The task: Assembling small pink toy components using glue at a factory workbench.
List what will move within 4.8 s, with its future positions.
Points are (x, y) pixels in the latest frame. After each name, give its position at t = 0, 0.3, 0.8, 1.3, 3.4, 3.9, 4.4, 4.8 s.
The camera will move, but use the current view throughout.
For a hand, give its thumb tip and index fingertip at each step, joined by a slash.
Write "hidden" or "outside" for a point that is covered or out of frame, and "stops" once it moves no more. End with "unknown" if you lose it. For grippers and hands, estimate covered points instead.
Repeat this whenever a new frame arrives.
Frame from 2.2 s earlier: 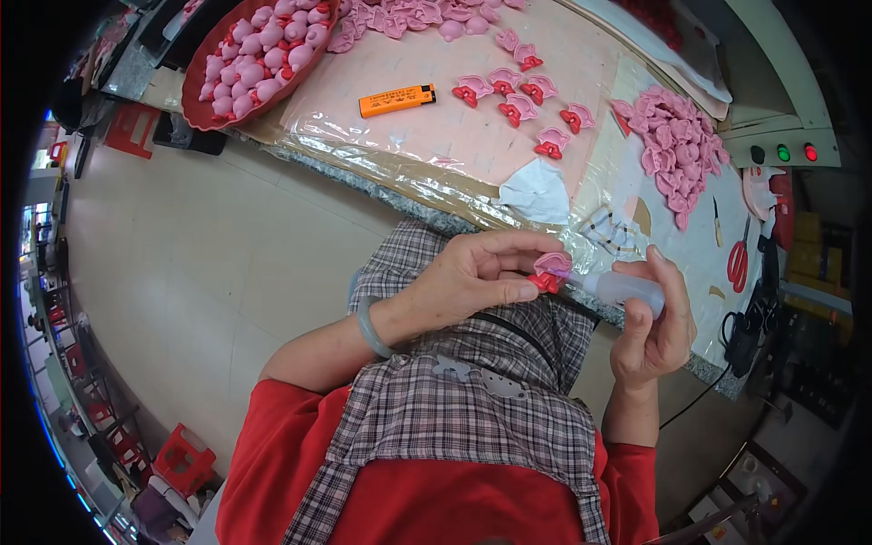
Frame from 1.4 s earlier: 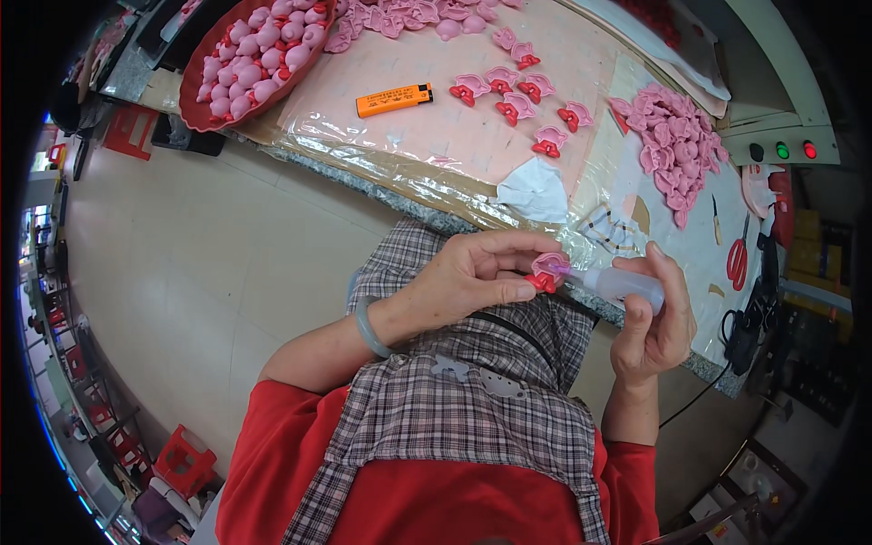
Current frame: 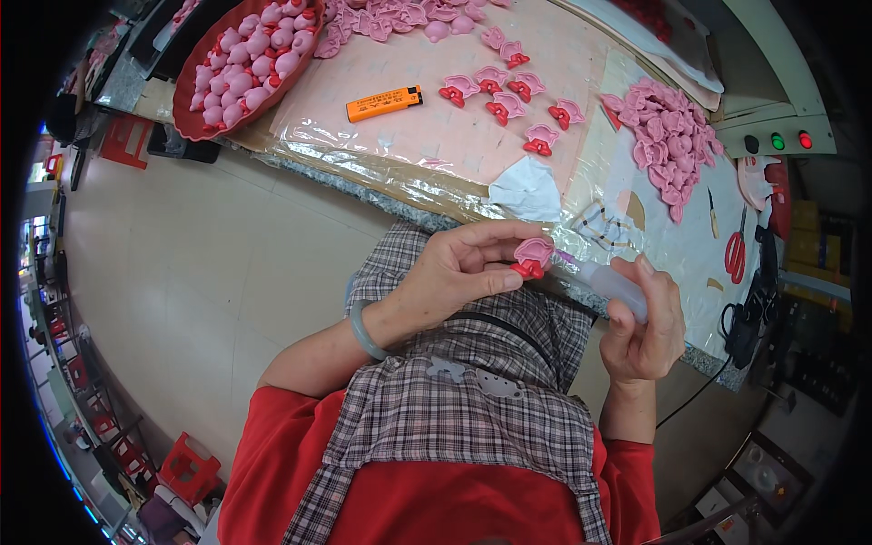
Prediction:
small translucent glue bottle with purple nozzle: (610, 285) (611, 281) (620, 282) (618, 281) (615, 283) (603, 292) (607, 288) (653, 230)
right hand: (600, 301)/(644, 253) (601, 297)/(645, 251) (618, 295)/(659, 252) (611, 298)/(651, 252) (602, 295)/(642, 252) (596, 303)/(632, 256) (601, 302)/(631, 252) (644, 241)/(658, 208)

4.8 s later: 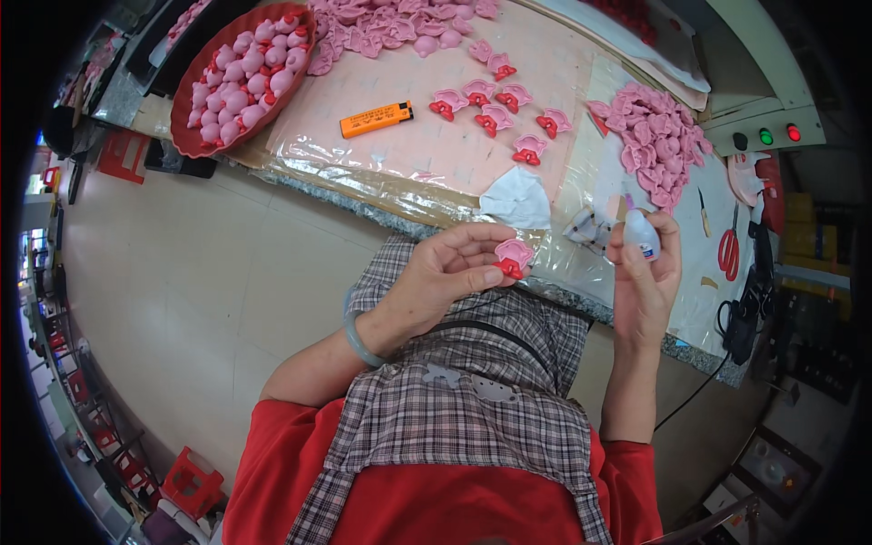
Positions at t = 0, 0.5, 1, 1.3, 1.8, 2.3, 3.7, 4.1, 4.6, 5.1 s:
small translucent glue bottle with purple nozzle: (640, 233) (525, 189) (470, 161) stops
pink toy half with red feet: (512, 259) (509, 286) (499, 283) (511, 285) (518, 286) (529, 282) (534, 292) (531, 277) (538, 273) (540, 283)
rounded pink toy shell half: (667, 215) (667, 215) (667, 215) (666, 215) (655, 244) (658, 240) (541, 286) (539, 274) (547, 272) (539, 274)
left hand: (496, 271)/(509, 230) (492, 301)/(508, 257) (482, 301)/(502, 256) (495, 300)/(513, 257) (504, 291)/(524, 259) (518, 286)/(537, 253) (525, 304)/(537, 264) (523, 275)/(535, 249) (519, 273)/(534, 249) (520, 284)/(529, 263)
right hand: (632, 244)/(645, 211) (514, 203)/(525, 164) (581, 187)/(590, 164) (665, 221)/(675, 212) (659, 238)/(652, 226) (656, 248)/(665, 238) (544, 309)/(548, 272) (534, 293)/(545, 250) (537, 289)/(546, 248) (538, 292)/(549, 259)

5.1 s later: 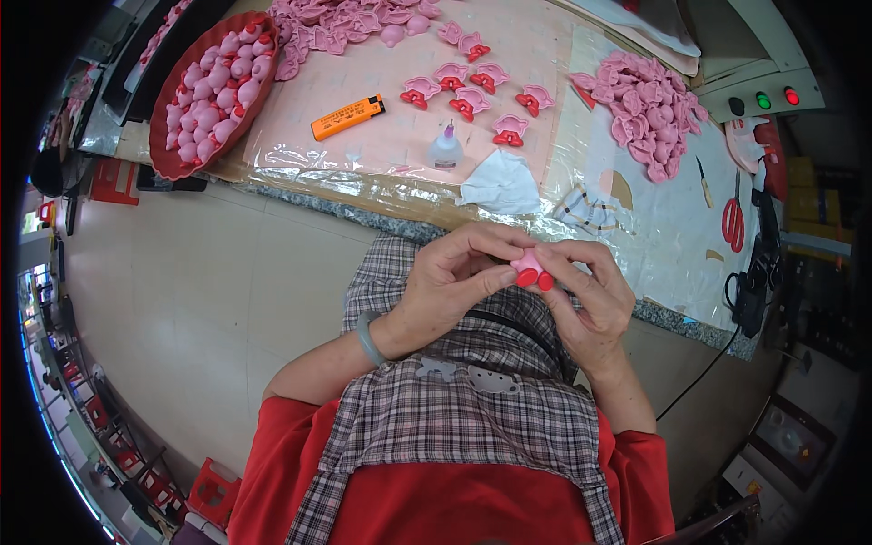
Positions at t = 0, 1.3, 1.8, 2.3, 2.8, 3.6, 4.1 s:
pink toy half with red feet: (531, 271) (526, 276) (526, 273) (507, 264) (508, 269) (504, 281) (505, 276)
rounded pink toy shell half: (530, 262) (522, 266) (522, 264) (516, 261) (516, 269) (511, 281) (512, 277)
right hand: (531, 280)/(538, 246) (523, 286)/(529, 252) (525, 286)/(531, 249) (525, 280)/(527, 232) (525, 281)/(536, 265) (521, 290)/(525, 279) (524, 283)/(527, 272)

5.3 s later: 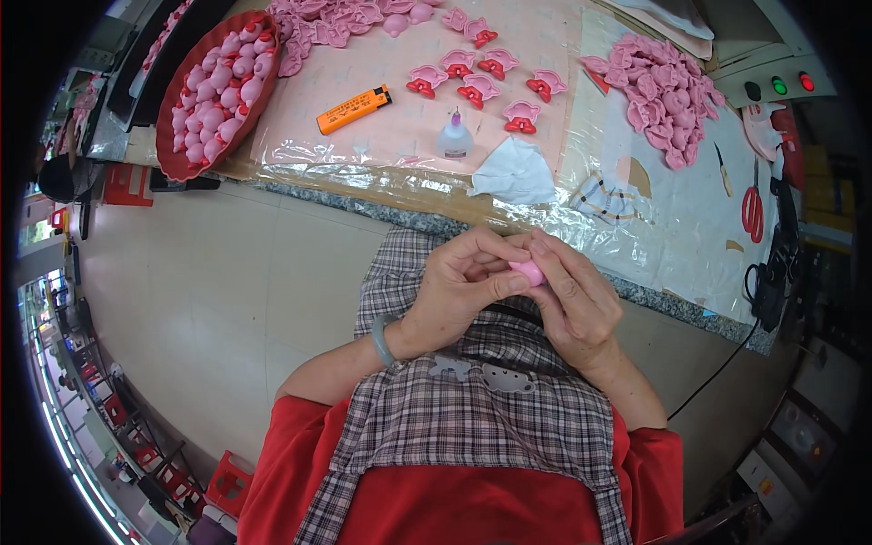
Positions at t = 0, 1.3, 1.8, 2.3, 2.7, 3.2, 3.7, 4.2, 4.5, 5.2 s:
pink toy half with red feet: (526, 271) (522, 271) (519, 271) (516, 267) (503, 263) (479, 275) (484, 272) (491, 237) (516, 217) (530, 234)
rounded pink toy shell half: (529, 271) (524, 271) (522, 271) (517, 267) (498, 260) (480, 275) (485, 272) (493, 237) (517, 217) (533, 234)
left hand: (518, 280)/(517, 257) (524, 287)/(539, 259) (522, 286)/(535, 263) (521, 282)/(531, 259) (492, 273)/(506, 243) (483, 296)/(490, 256) (493, 290)/(497, 258) (502, 256)/(503, 222) (517, 241)/(515, 193) (521, 247)/(525, 217)
right hand: (527, 280)/(535, 239) (542, 272)/(549, 262) (541, 273)/(546, 264) (537, 270)/(542, 260) (517, 280)/(527, 250) (511, 280)/(508, 269) (518, 271)/(519, 267) (525, 235)/(524, 227) (537, 227)/(538, 197) (533, 246)/(542, 204)

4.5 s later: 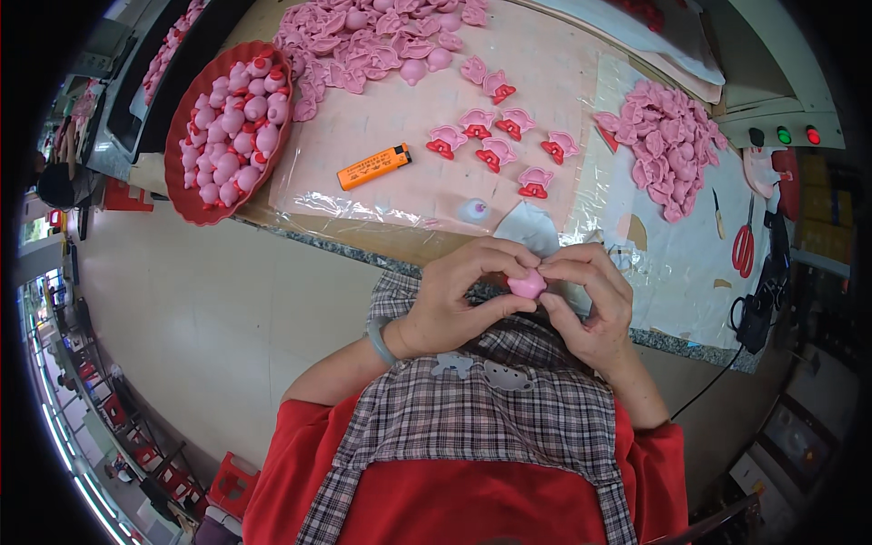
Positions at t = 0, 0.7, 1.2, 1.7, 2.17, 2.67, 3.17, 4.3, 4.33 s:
pink toy half with red feet: (526, 283) (537, 297) (534, 295) (544, 290) (532, 292) (535, 283) (530, 284) hidden hidden
rounded pink toy shell half: (527, 283) (540, 297) (537, 295) (539, 288) (526, 289) (542, 290) (539, 289) hidden hidden
left hand: (526, 303)/(527, 264) (529, 306)/(534, 283) (531, 309)/(530, 272) (525, 298)/(535, 257) (529, 299)/(529, 269) (519, 293)/(533, 259) (525, 299)/(527, 264) (426, 163)/(432, 115) (432, 165)/(438, 115)
right hand: (543, 290)/(546, 269) (539, 303)/(550, 275) (542, 305)/(549, 279) (539, 303)/(559, 271) (537, 306)/(548, 280) (534, 303)/(552, 271) (536, 300)/(545, 268) (517, 238)/(522, 197) (508, 236)/(514, 191)

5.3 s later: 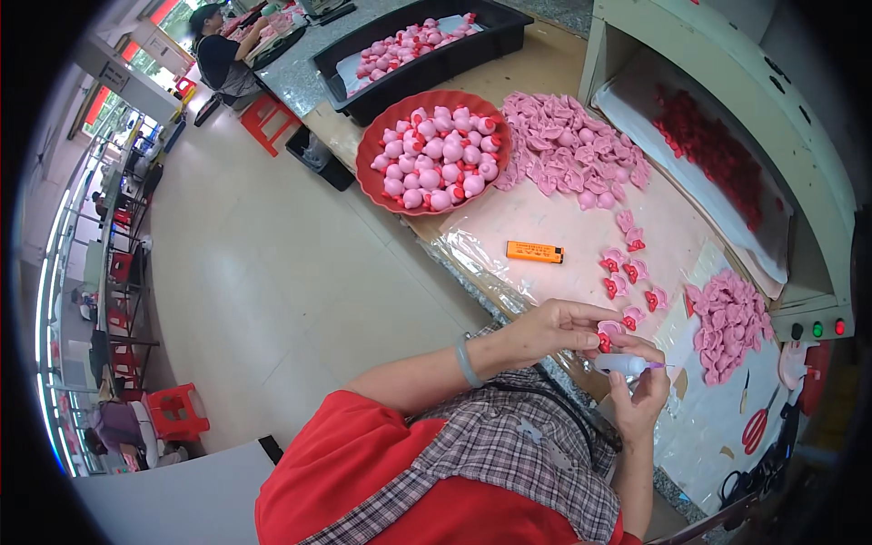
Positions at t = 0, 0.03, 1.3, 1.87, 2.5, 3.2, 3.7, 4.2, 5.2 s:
small translucent glue bottle with purple nozzle: (623, 364) (623, 365) (673, 388) (662, 393) (659, 394) stops
pink toy half with red feet: (608, 335) (608, 336) (610, 372) (610, 372) (609, 372) stops
left hand: (598, 341)/(619, 316) (598, 341)/(619, 317) (594, 380)/(619, 351) (594, 385)/(618, 353) unknown
right hand: (611, 370)/(628, 349) (613, 371)/(630, 349) (681, 394)/(701, 355) (660, 400)/(693, 365) (654, 401)/(689, 367) (636, 405)/(678, 368) (642, 408)/(683, 373) stops

